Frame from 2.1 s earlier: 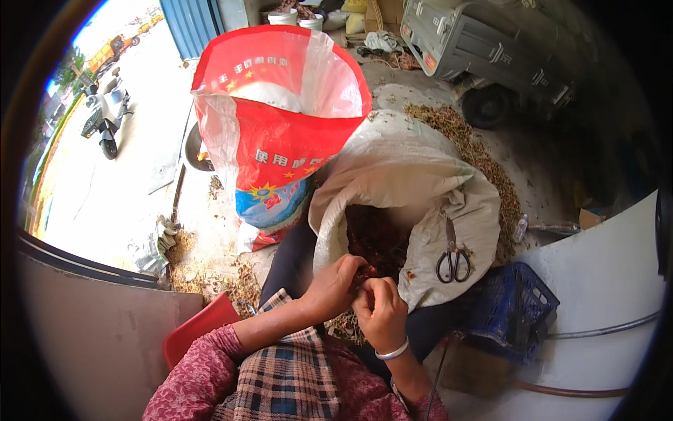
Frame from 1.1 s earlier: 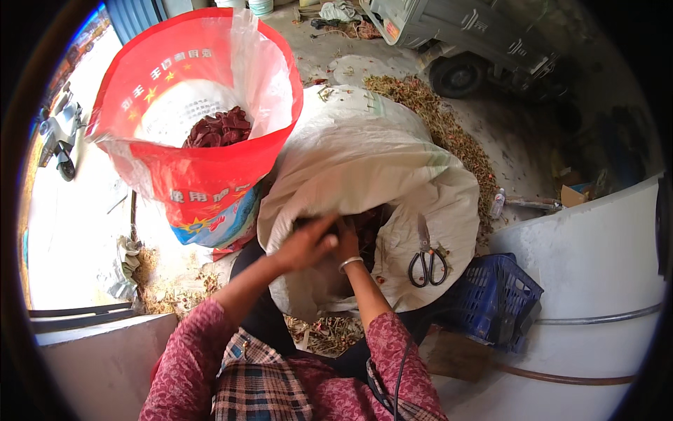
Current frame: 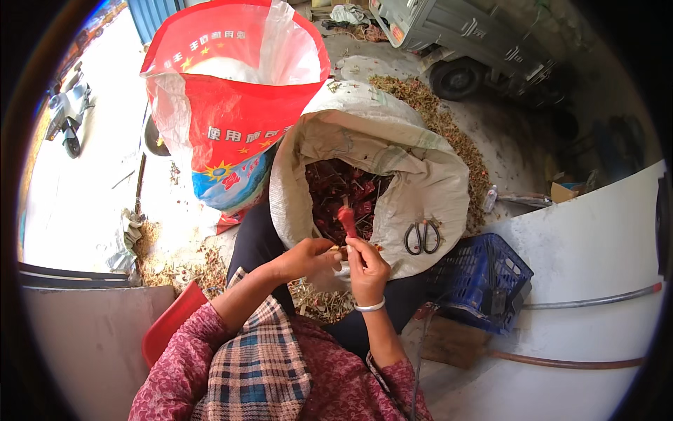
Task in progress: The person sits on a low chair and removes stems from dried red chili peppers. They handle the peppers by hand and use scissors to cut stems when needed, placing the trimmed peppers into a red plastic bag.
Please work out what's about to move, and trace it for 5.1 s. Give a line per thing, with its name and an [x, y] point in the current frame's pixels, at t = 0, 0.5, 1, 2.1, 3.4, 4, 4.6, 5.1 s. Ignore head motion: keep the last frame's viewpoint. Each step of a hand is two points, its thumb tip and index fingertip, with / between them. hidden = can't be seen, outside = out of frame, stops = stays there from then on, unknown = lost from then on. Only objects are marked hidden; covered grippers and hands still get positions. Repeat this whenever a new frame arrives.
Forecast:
small bunch of dried red chilies: [347, 222] [322, 254] [318, 274] [323, 297] hidden hidden hidden hidden
dried red chili pepper: hidden hidden hidden hidden hidden [356, 230] [334, 264] [335, 284]
left hand: [340, 255]/[334, 261] [328, 260]/[331, 257] [330, 283]/[331, 281] [332, 293]/[329, 307] [287, 211]/[293, 200] [329, 228]/[331, 209] [342, 274]/[342, 254] [342, 294]/[339, 281]
right hand: [354, 247]/[353, 239] [336, 284]/[332, 278] [339, 274]/[344, 277] [343, 278]/[343, 284] [331, 216]/[341, 221] [349, 234]/[348, 231] [335, 272]/[336, 260] [343, 281]/[349, 280]

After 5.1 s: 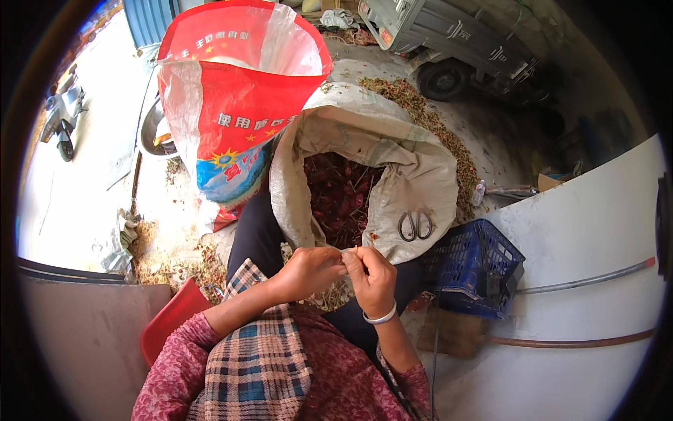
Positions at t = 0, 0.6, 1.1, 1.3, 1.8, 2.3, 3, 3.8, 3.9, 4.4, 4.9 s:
black-handled scissors: [413, 215] [413, 215] [413, 215] [413, 215] [413, 215] [412, 210] [406, 211] [343, 276] [345, 278] [353, 281] [355, 281]
dried red chili pepper: [339, 259] [345, 262] [328, 260] [334, 259] [337, 260] [330, 250] [331, 241] [303, 240] [307, 240] stops
left hand: [345, 269]/[342, 257] [344, 274]/[345, 261] [338, 269]/[333, 258] [341, 270]/[339, 261] [333, 273]/[336, 258] [328, 261]/[335, 249] [332, 243]/[338, 235] [303, 248]/[307, 237] [305, 249]/[308, 238] [305, 252]/[308, 241] [307, 252]/[306, 246]
right hand: [347, 254]/[352, 255] [377, 241]/[372, 254] [331, 261]/[337, 256] [347, 257]/[349, 256] [366, 255]/[361, 262] [398, 232]/[406, 221] [404, 231]/[407, 232] [338, 302]/[355, 284] [340, 303]/[357, 284] [360, 307]/[372, 284] [362, 304]/[375, 283]

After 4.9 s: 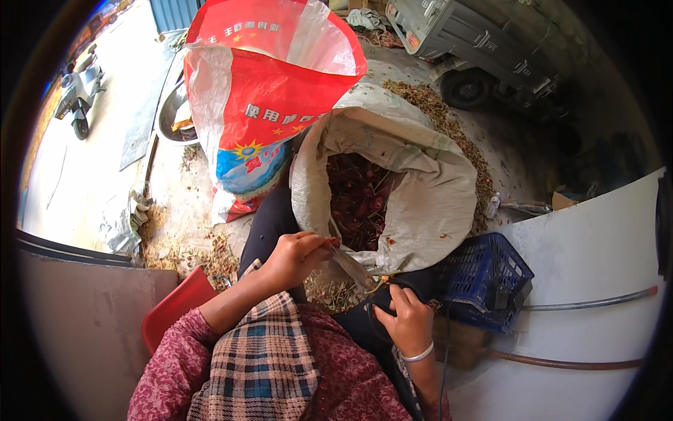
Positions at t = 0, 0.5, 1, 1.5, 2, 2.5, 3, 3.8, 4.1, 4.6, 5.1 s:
black-handled scissors: [371, 285] [354, 282] [368, 275] [376, 272] [380, 262] [378, 257] [412, 213] stops
dried red chili pepper: [330, 243] [326, 232] [335, 235] [334, 229] hidden hidden hidden hidden hidden hidden hidden
dried red chili pepper: hidden hidden hidden hidden hidden hidden hidden [346, 198] [346, 207] [348, 219] [348, 224]
long dried red chili pepper: hidden hidden hidden hidden hidden hidden hidden [356, 212] [359, 226] [347, 199] [370, 251]
left hand: [327, 253]/[327, 247] [327, 241]/[324, 243] [331, 244]/[334, 237] [330, 237]/[334, 228] [296, 69]/[298, 45] [359, 207]/[356, 192] [358, 225]/[357, 214] [347, 194]/[355, 199] [349, 208]/[354, 217] [359, 228]/[359, 236] [358, 233]/[368, 217]
right hand: [376, 309]/[391, 288] [351, 302]/[351, 293] [356, 303]/[378, 280] [365, 293]/[375, 286] [367, 271]/[366, 269] [368, 263]/[364, 272] [399, 230]/[412, 227] [366, 221]/[370, 207] [369, 224]/[371, 205] [363, 221]/[359, 209] [381, 238]/[373, 230]

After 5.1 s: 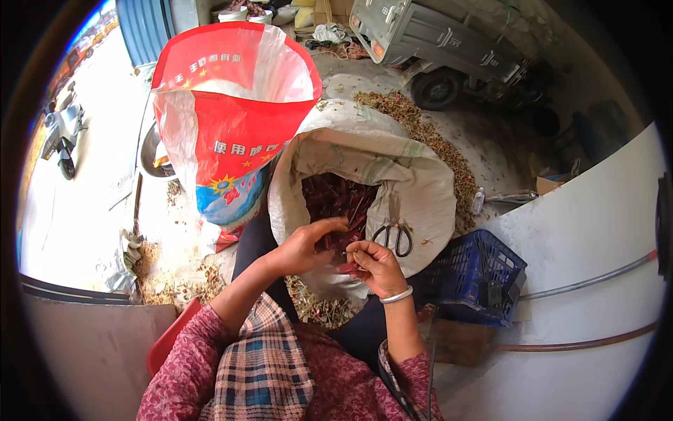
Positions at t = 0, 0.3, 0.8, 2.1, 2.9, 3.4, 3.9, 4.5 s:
dried red chili pepper: [324, 244] [325, 246] [311, 269] [220, 72] hidden hidden hidden hidden
long dried red chili pepper: [349, 267] [348, 276] [342, 303] [339, 313] [317, 269] [326, 287] hidden hidden
left hand: [334, 253]/[342, 235] [332, 258]/[334, 245] [318, 277]/[320, 270] [238, 94]/[231, 72] [322, 285]/[326, 268] [333, 299]/[326, 295] [331, 297]/[332, 292] [318, 270]/[314, 271]
right hand: [358, 253]/[350, 247] [372, 254]/[354, 245] [342, 277]/[338, 274] [342, 285]/[338, 292] [349, 279]/[345, 271] [334, 282]/[337, 281] [353, 267]/[347, 272] [348, 236]/[353, 231]

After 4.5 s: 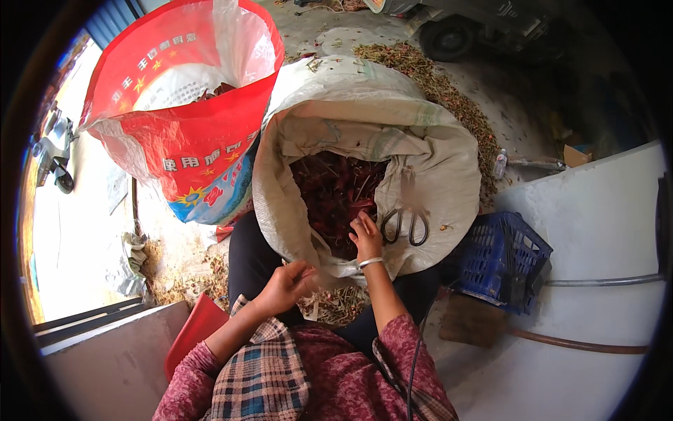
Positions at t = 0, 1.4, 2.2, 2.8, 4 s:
left hand: [316, 277]/[313, 277] [335, 313]/[333, 301] [314, 315]/[318, 302] [230, 159]/[230, 139] [340, 235]/[335, 219]
right hand: [355, 221]/[361, 211] [339, 294]/[340, 295] [360, 265]/[353, 275] [336, 253]/[340, 240] [373, 210]/[376, 203]

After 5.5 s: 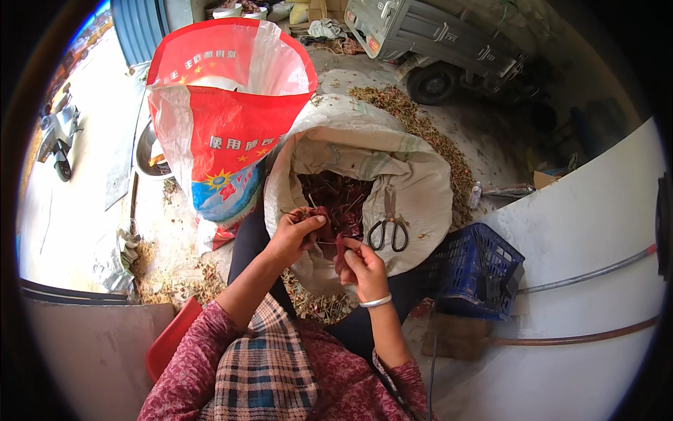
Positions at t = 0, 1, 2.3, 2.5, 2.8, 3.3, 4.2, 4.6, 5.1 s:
black-handled scissors: [389, 221] [389, 221] [388, 228] [387, 228] [411, 232] [378, 300] [341, 306] stops
handful of dried red chilies: [321, 226] [322, 251] [315, 243] [315, 243] [301, 248] [310, 262] [297, 277] [301, 279] [306, 279]
left hand: [323, 223]/[323, 219] [324, 258]/[322, 249] [328, 251]/[330, 245] [328, 251]/[329, 244] [319, 256]/[321, 251] [329, 268]/[330, 264] [317, 286]/[320, 280] [319, 289]/[323, 279] [325, 292]/[329, 280]
right hand: [348, 252]/[343, 242] [345, 255]/[345, 246] [389, 240]/[395, 227] [384, 240]/[397, 230] [395, 239]/[401, 240] [364, 315]/[376, 295] [330, 328]/[352, 301] [333, 328]/[349, 307] [339, 327]/[352, 316]

